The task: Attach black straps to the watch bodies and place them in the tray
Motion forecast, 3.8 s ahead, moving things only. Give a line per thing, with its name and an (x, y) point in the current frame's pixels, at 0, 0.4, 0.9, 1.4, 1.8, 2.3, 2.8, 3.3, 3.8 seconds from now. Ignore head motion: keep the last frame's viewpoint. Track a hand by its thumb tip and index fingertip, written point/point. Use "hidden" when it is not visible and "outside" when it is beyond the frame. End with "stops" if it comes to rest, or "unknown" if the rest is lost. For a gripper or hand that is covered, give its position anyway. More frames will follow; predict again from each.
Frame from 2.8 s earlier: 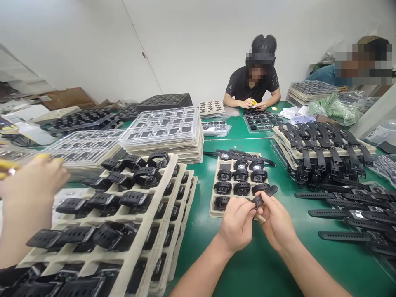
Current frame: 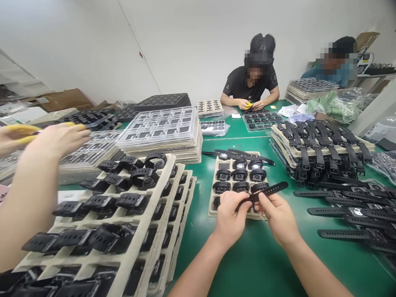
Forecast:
black smartwatch with straps: (252, 200) (252, 199) (251, 201) (245, 205) (244, 207) (255, 203) (259, 211) (257, 212) (256, 211)
left hand: (249, 202)/(251, 199) (248, 202)/(254, 206) (248, 202)/(250, 202) (243, 197)/(237, 191) (252, 203)/(246, 198) (252, 208)/(252, 197) (257, 215)/(259, 203) (257, 215)/(254, 203) (254, 212)/(254, 202)
right hand: (260, 193)/(254, 200) (259, 193)/(254, 204) (257, 198)/(251, 208) (248, 210)/(243, 198) (244, 214)/(238, 204) (259, 197)/(258, 197) (267, 201)/(256, 196) (267, 203)/(256, 206) (259, 206)/(252, 207)

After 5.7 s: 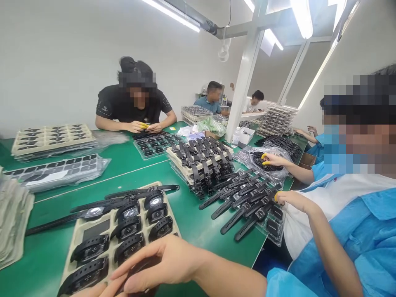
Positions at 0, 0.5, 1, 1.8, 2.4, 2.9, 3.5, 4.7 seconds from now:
black smartwatch with straps: (137, 276) (142, 271) (148, 276) (85, 240) (93, 235) stops
black smartwatch with straps: (93, 213) (93, 213) (93, 213) (93, 213) (99, 198) outside outside (140, 277)
right hand: outside/(109, 278) outside/(121, 270) (132, 273)/(135, 269) (68, 243)/(75, 233) (102, 196)/(109, 194) (138, 280)/(143, 286) outside (128, 260)/(146, 280)

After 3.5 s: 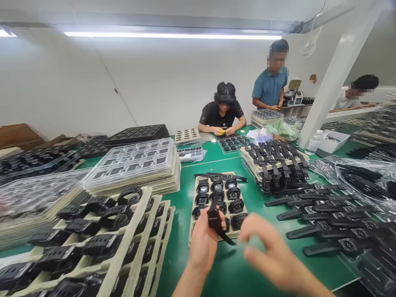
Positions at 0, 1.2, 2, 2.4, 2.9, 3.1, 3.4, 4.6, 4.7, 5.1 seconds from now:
black smartwatch with straps: (216, 222) (229, 222) (229, 231) (227, 231) (226, 234) (228, 232) (228, 251) (239, 247) (239, 247) (234, 222)
left hand: (209, 208)/(220, 211) (227, 224)/(226, 217) (213, 213)/(224, 211) (214, 215)/(224, 211) (224, 218)/(226, 211) (226, 219)/(228, 212) (226, 220)/(232, 235) (237, 230)/(248, 247) (237, 231)/(248, 247) (233, 229)/(236, 221)
right hand: (240, 251)/(234, 245) (228, 206)/(236, 222) (228, 208)/(228, 225) (224, 210)/(224, 226) (222, 211)/(219, 225) (226, 212)/(222, 222) (223, 217)/(225, 228) (236, 197)/(238, 203) (236, 197)/(238, 203) (230, 212)/(230, 211)

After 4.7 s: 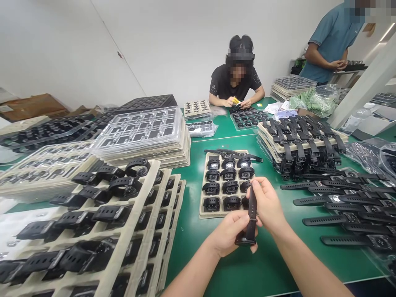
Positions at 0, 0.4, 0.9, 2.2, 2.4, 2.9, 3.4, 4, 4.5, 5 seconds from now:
black smartwatch with straps: (249, 227) (244, 202) (243, 199) (243, 206) (242, 207) (243, 210) (245, 212) (240, 208) (238, 206) (237, 208)
left hand: (250, 215)/(261, 230) (244, 210)/(248, 202) (235, 212)/(243, 205) (238, 210)/(236, 196) (240, 210)/(241, 201) (242, 214)/(242, 206) (240, 213)/(240, 204) (238, 211)/(234, 197) stops
right hand: (251, 179)/(251, 185) (242, 194)/(242, 192) (242, 191)/(241, 192) (243, 198)/(242, 204) (242, 199)/(241, 205) (249, 205)/(241, 195) (255, 200)/(248, 208) (244, 200)/(238, 200) (242, 200)/(238, 194) (240, 205)/(236, 205)

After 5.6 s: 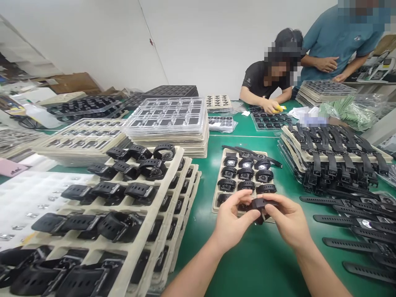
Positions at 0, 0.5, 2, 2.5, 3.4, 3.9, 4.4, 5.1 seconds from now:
black smartwatch with straps: (258, 209) (261, 210) (260, 211) (261, 216) (257, 213) (264, 222) (268, 224) (272, 226)
left hand: (258, 213)/(255, 195) (260, 217)/(258, 201) (261, 218)/(261, 205) (268, 225)/(267, 212) (264, 217)/(253, 204) (256, 211)/(263, 211) (255, 213)/(262, 215) (259, 221)/(267, 223)
right hand: (264, 206)/(260, 199) (267, 207)/(264, 200) (267, 205)/(260, 200) (266, 207)/(271, 211) (263, 213)/(250, 205) (261, 200)/(260, 216) (257, 217)/(252, 214) (262, 225)/(260, 219)

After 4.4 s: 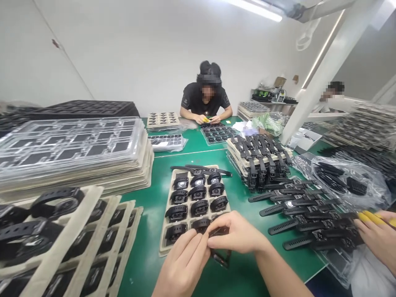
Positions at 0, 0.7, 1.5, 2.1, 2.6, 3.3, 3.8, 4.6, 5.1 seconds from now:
black smartwatch with straps: (219, 247) (223, 248) (205, 188) (181, 175) stops
black smartwatch with straps: (194, 169) (194, 169) (194, 169) (194, 172) (190, 157) (229, 257) (203, 236) (218, 230) (219, 232)
left hand: (204, 242)/(211, 241) (207, 250)/(214, 249) (207, 255)/(216, 244) (221, 251)/(222, 262) (203, 252)/(215, 248) (220, 235)/(234, 223) (197, 215)/(201, 219) (216, 236)/(221, 226) (215, 239)/(220, 230)
right hand: (209, 245)/(203, 243) (212, 253)/(210, 246) (199, 185)/(199, 181) (195, 172)/(196, 168) (202, 151)/(203, 153) (225, 221)/(226, 228) unknown

